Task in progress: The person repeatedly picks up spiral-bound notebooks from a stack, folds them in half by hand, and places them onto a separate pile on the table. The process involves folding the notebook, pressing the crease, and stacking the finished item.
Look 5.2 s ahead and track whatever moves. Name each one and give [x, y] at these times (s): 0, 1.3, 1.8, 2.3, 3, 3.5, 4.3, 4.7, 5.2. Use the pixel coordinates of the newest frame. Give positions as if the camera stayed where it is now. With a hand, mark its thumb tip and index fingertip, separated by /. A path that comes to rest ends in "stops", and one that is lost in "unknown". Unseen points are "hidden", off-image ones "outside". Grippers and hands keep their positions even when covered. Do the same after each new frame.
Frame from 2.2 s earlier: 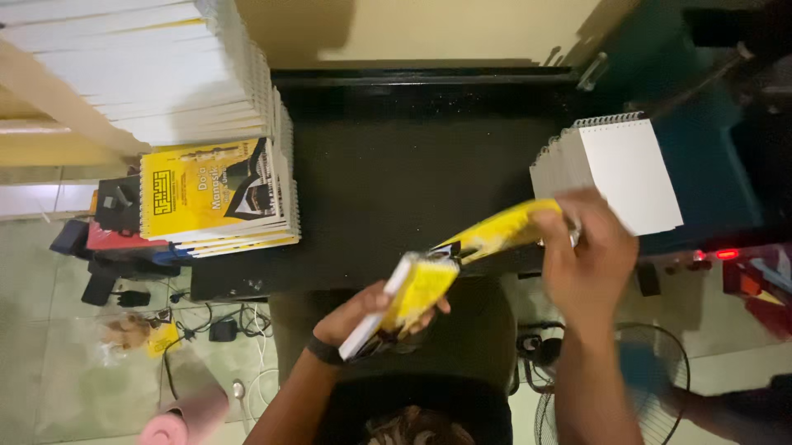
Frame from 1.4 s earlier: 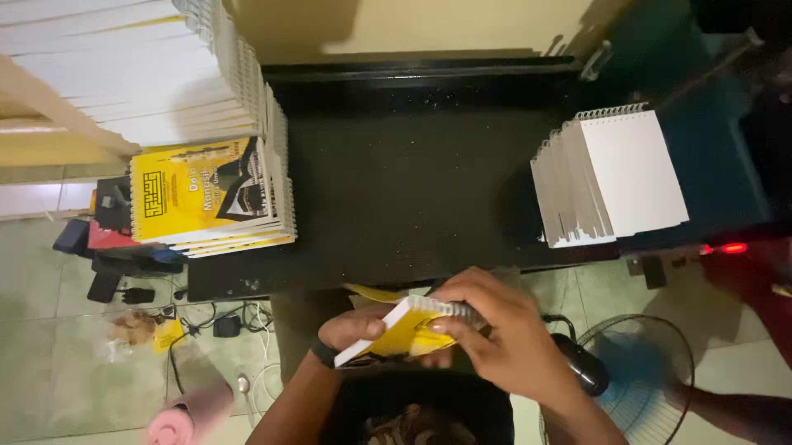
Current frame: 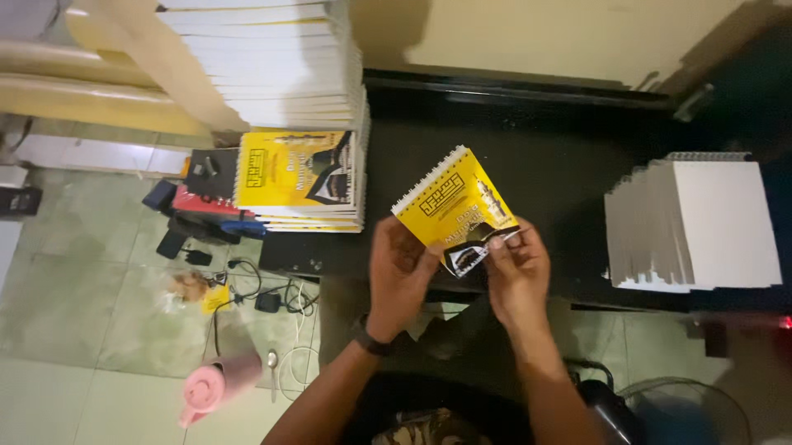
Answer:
spiral notebook with yellow cover: [455, 211] [301, 157] [301, 159] [303, 158] [292, 163] stops
left hand: [441, 246]/[422, 219] [238, 202]/[203, 170] [224, 199]/[210, 168] [234, 219]/[228, 173] [263, 194]/[229, 154] [264, 200]/[221, 156] [303, 236]/[266, 178] [299, 226]/[268, 183] [303, 234]/[268, 187]
right hand: [489, 237]/[502, 218] [347, 162]/[363, 146] [348, 165]/[360, 152] [346, 166]/[359, 153] [319, 197]/[359, 155] [315, 228]/[385, 164] [328, 228]/[363, 176] [336, 230]/[363, 181] [339, 232]/[364, 179]

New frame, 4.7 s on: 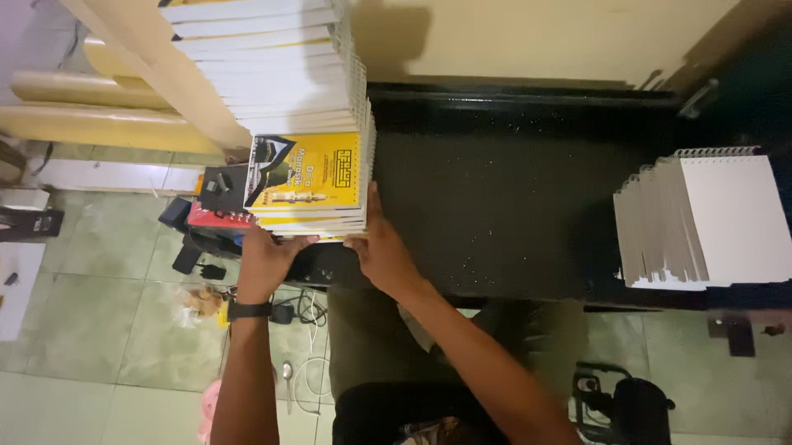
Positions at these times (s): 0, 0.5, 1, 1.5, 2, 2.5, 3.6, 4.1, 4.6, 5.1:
spiral notebook with yellow cover: [738, 219] [738, 219] [738, 219] [702, 244] [442, 309] [445, 343] [460, 264] [479, 254] [478, 242] [490, 147]
left hand: [311, 236]/[280, 196] [315, 244]/[280, 199] [319, 254]/[279, 227] [294, 280]/[281, 281] [423, 289]/[424, 266] [438, 333]/[425, 333] [459, 280]/[452, 257] [451, 250]/[448, 242] [454, 290]/[454, 256] [473, 183]/[471, 164]
right hand: [347, 238]/[372, 189] [350, 240]/[373, 188] [657, 283]/[769, 211] [728, 311]/[717, 272] [470, 349]/[467, 318] [452, 297]/[444, 309] [491, 243]/[487, 245] [496, 218]/[498, 205] [476, 297]/[498, 245] [494, 182]/[497, 158]

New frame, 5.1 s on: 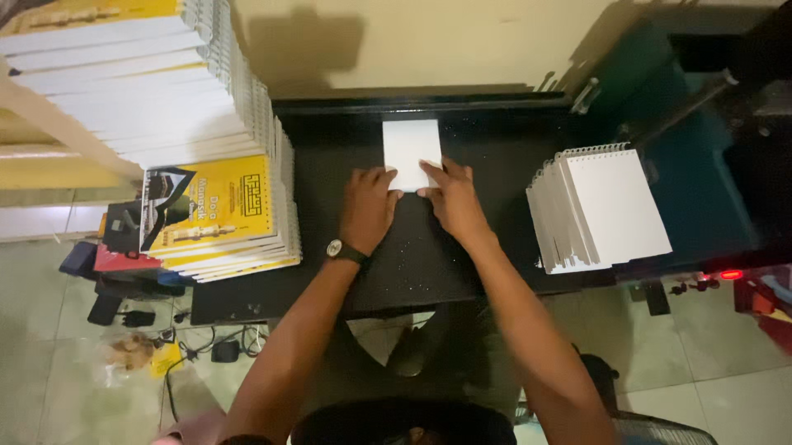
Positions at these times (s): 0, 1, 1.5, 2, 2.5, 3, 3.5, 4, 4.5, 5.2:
spiral notebook with yellow cover: [412, 153] [412, 155] [413, 152] [412, 154] [412, 156] [423, 193] [415, 200] stops
left hand: [400, 191]/[396, 171] [402, 190]/[396, 171] [403, 191]/[396, 169] [401, 189]/[396, 172] [408, 187]/[391, 166] [393, 197]/[389, 187] [401, 202]/[400, 197] stops
right hand: [420, 187]/[420, 163] [425, 188]/[424, 164] [425, 187]/[425, 163] [425, 185]/[424, 163] [429, 175]/[455, 150] [435, 207]/[455, 171] [420, 191]/[425, 147] [405, 190]/[410, 181] [392, 188]/[399, 182] [408, 187]/[415, 181]

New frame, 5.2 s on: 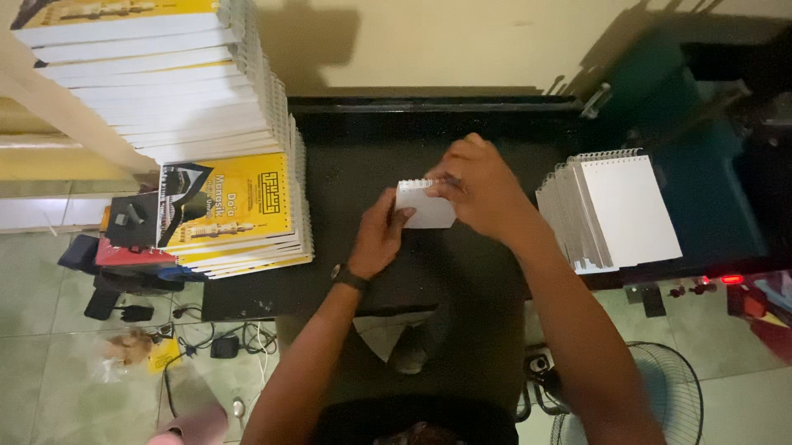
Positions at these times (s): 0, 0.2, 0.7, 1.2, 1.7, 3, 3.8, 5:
spiral notebook with yellow cover: [426, 205] [426, 204] [428, 204] [430, 205] [426, 207] [431, 203] [432, 237] [445, 332]
left hand: [410, 206]/[412, 198] [411, 206]/[412, 196] [408, 208]/[413, 198] [408, 206]/[407, 202] [410, 206]/[407, 205] [413, 203]/[409, 202] [460, 261]/[381, 182] [389, 333]/[492, 311]
right hand: [425, 188]/[432, 183] [430, 189]/[433, 181] [447, 191]/[453, 182] [451, 199]/[461, 184] [416, 198]/[422, 192] [452, 197]/[467, 183] [439, 266]/[442, 238] [453, 190]/[443, 177]

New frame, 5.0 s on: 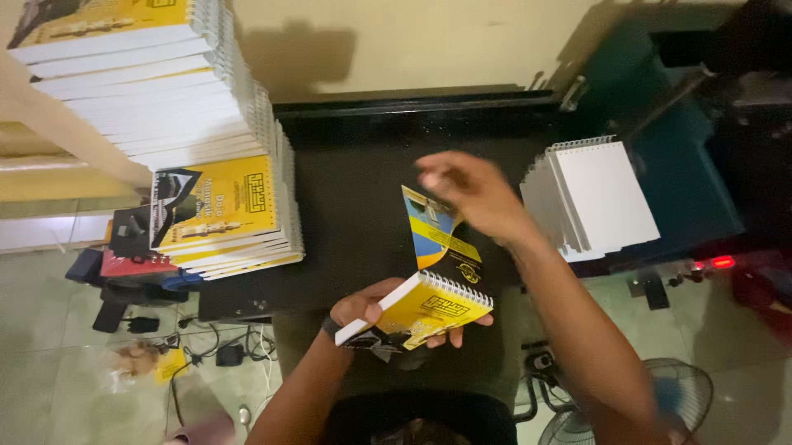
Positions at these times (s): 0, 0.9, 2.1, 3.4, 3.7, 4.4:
spiral notebook with yellow cover: [418, 311] [430, 220] [198, 200] [207, 200] stops
white spiral notebook: [606, 195] [606, 195] [606, 195] [592, 239] [434, 286] [424, 330]
left hand: [369, 317]/[470, 294] [408, 228]/[406, 210] [141, 201]/[120, 178] [226, 292]/[223, 269] [415, 281]/[415, 260] [412, 320]/[416, 294]
right hand: [428, 180]/[419, 170] [431, 220]/[452, 172] [250, 187]/[272, 155] [610, 303]/[587, 253] [448, 348]/[435, 314] [431, 274]/[432, 292]

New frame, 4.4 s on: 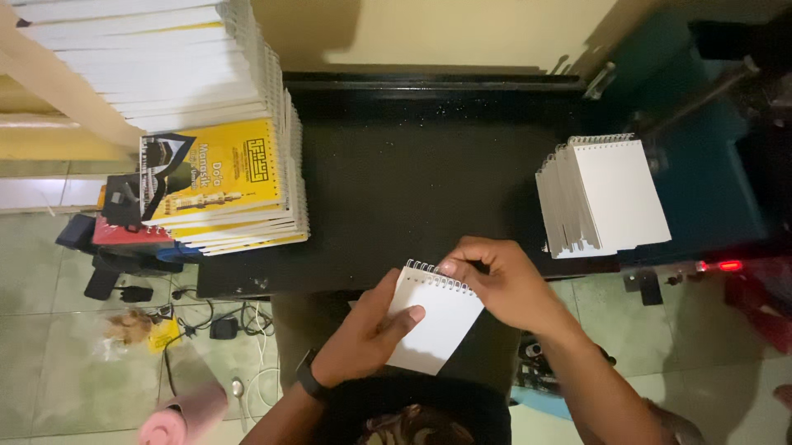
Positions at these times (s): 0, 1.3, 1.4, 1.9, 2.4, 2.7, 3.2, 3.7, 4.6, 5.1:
white spiral notebook: [431, 319] [431, 338] [437, 339] [439, 235] [426, 228] [427, 223] [413, 136] stops
left hand: [420, 309]/[424, 282] [425, 300]/[443, 288] [423, 302]/[446, 267] [423, 267]/[418, 269] [411, 277]/[404, 240] [406, 269]/[408, 251] [397, 177]/[397, 162] [396, 170]/[396, 155] stops
right hand: [442, 263]/[441, 281] [458, 323]/[436, 318] [459, 318]/[441, 305] [442, 195]/[433, 183] [440, 218]/[440, 185] [446, 274]/[445, 244] [432, 178]/[431, 157] [426, 171]/[429, 151] stops

